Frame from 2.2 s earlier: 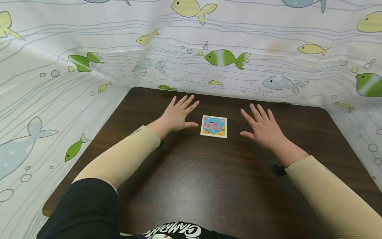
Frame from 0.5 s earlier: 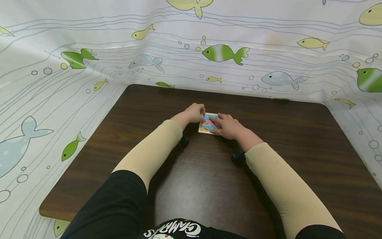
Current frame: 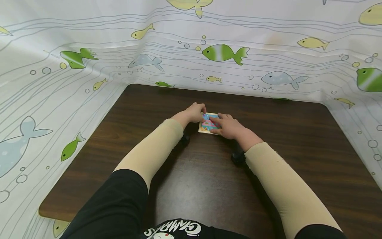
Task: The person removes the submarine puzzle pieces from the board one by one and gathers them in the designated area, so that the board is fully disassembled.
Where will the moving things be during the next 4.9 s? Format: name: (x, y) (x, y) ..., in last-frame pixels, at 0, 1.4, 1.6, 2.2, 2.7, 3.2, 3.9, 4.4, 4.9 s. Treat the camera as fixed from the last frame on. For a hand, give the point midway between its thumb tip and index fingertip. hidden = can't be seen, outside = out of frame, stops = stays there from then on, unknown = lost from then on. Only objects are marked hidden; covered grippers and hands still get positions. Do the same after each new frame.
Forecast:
light blue corner puzzle piece with pink marks: (206, 117) (196, 108) (179, 105) (160, 109) stops
left hand: (203, 118) (190, 105) (175, 101) (155, 106) (156, 105) (192, 108) (208, 118) stops

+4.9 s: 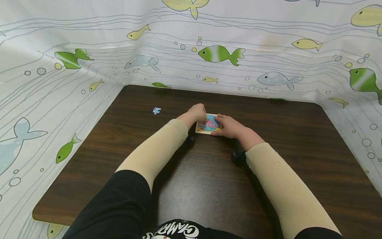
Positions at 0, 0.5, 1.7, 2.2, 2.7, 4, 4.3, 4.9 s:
blue edge puzzle piece with two tabs: (209, 118) (210, 117) (205, 112) (177, 109) (172, 112) stops
left hand: (204, 119) (203, 114) (197, 112) (169, 107) (163, 111) (209, 118) stops

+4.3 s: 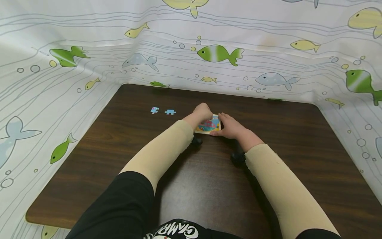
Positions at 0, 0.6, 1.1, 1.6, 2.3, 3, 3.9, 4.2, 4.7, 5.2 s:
light blue corner puzzle piece: (215, 119) (215, 119) (215, 119) (216, 120) (216, 119) (214, 114) (187, 115) (187, 115) hidden hidden
left hand: (209, 117) (208, 115) (207, 113) (209, 116) (209, 115) (208, 111) (181, 112) (181, 111) (196, 122) (195, 122)

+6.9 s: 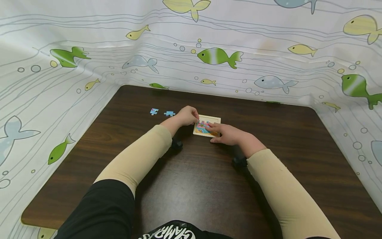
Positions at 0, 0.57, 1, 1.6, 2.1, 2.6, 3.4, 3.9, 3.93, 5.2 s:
pink and yellow edge puzzle piece: (200, 123) (200, 123) (201, 123) (201, 123) (181, 118) (152, 122) stops
left hand: (195, 121) (195, 119) (196, 120) (195, 119) (175, 114) (145, 118) (178, 118) (203, 122) stops

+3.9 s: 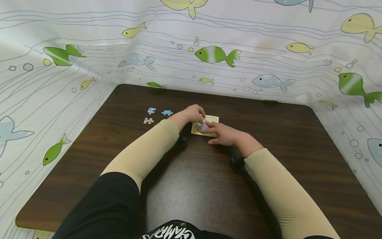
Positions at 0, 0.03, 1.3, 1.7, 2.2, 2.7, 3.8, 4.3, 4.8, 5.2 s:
pink puzzle piece with blue tabs: (205, 125) (205, 125) (207, 125) (207, 124) (207, 124) (203, 123) (165, 125) stops
left hand: (201, 121) (201, 122) (202, 123) (202, 122) (204, 120) (201, 118) (160, 120) (170, 120) (206, 124) (206, 125)

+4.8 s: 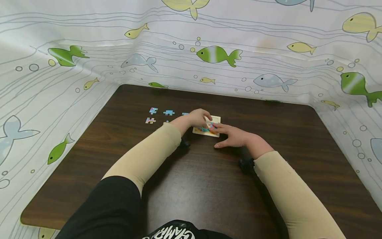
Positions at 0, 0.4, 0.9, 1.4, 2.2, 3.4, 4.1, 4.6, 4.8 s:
blue, pink and yellow edge puzzle piece: (213, 125) (213, 125) (214, 126) (215, 125) (214, 123) (207, 118) (185, 126) stops
left hand: (207, 124) (208, 125) (208, 125) (209, 124) (209, 122) (201, 115) (176, 124) (186, 122) (194, 126)

